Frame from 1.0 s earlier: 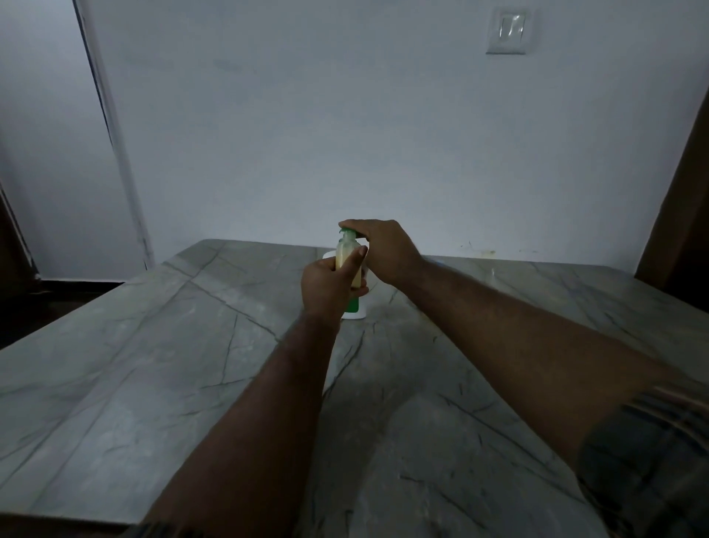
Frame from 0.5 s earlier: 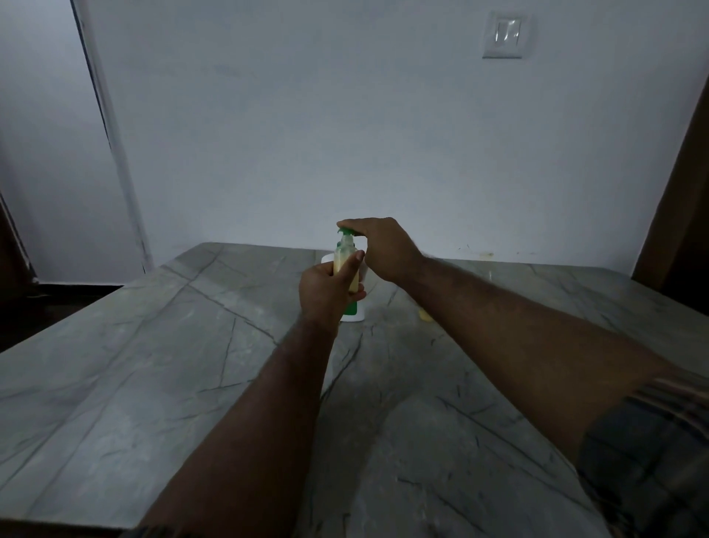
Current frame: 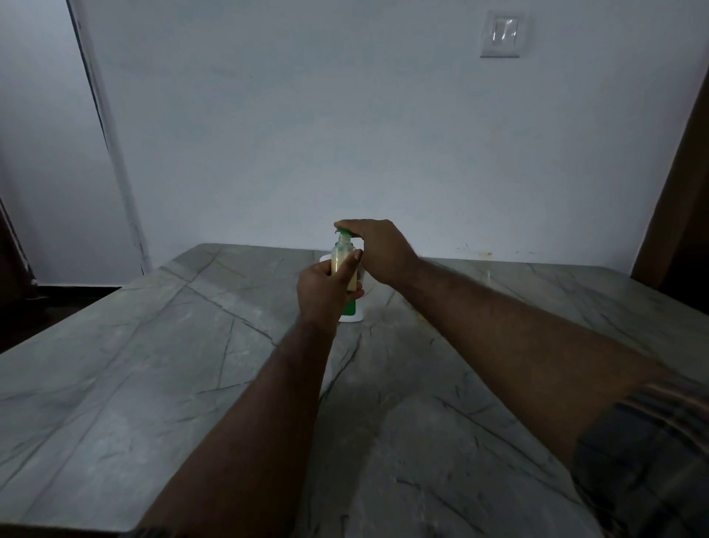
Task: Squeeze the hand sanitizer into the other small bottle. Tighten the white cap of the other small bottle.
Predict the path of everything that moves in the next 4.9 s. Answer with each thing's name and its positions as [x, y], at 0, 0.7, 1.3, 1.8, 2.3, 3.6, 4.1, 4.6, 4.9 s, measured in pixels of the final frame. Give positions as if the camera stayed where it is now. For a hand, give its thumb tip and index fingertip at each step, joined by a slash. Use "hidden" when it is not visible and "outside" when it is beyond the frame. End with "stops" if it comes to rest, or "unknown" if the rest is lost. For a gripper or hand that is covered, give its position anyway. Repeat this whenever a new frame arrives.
small clear bottle of yellow liquid: [345, 267] [345, 268] [343, 270] [350, 273] [362, 285] [389, 260] [415, 229] [434, 252] [434, 264]
white spray cap with tube: hidden hidden hidden [480, 322] [480, 322] [625, 135] [517, 109] [456, 180] [446, 202]
left hand: [355, 252]/[352, 268] [356, 254]/[351, 272] [355, 257]/[349, 271] [364, 260]/[358, 272] [382, 273]/[372, 282] [408, 248]/[399, 258] [439, 211]/[426, 224] [454, 234]/[445, 242] [461, 246]/[444, 254]
right hand: [356, 249]/[342, 224] [359, 248]/[343, 226] [361, 255]/[342, 224] [455, 197]/[449, 161] [473, 326]/[499, 307] [616, 142]/[614, 119] [499, 124]/[480, 114] [452, 197]/[436, 181] [450, 212]/[428, 213]

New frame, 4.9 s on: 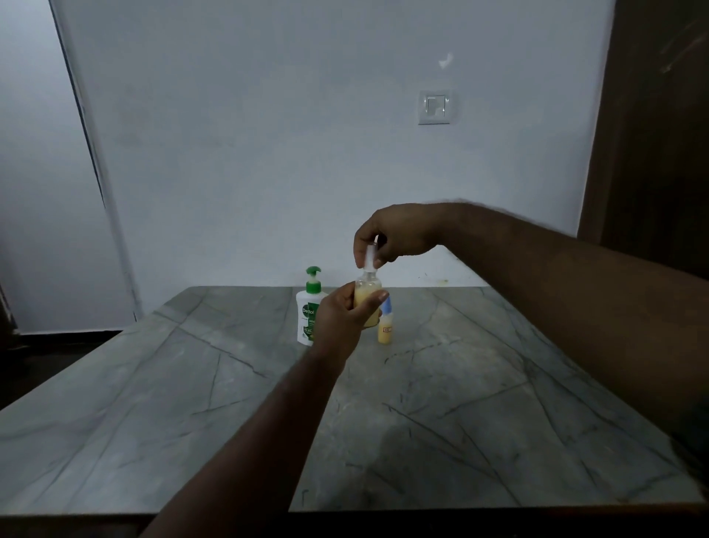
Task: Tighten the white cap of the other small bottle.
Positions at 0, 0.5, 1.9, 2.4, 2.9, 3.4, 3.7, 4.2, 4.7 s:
small clear bottle of yellow liquid: [368, 301] [373, 298] [368, 295] [368, 299] [369, 302] [368, 304] [363, 297] [411, 297] [420, 325]
white spray cap with tube: [370, 258] [374, 257] [369, 255] [369, 258] [371, 262] [369, 266] [364, 264] [414, 267] [421, 297]
left hand: [384, 287]/[376, 293] [386, 285]/[378, 289] [381, 281]/[372, 285] [383, 287]/[373, 289] [385, 289]/[377, 294] [381, 295]/[375, 297] [377, 294]/[342, 274] [363, 312]/[352, 306] [352, 316]/[347, 311]
right hand: [376, 264]/[360, 265] [350, 267]/[376, 267] [376, 263]/[358, 263] [379, 270]/[355, 266] [374, 274]/[368, 272] [363, 286]/[358, 265] [354, 296]/[362, 290] [400, 292]/[415, 287] [409, 321]/[423, 315]

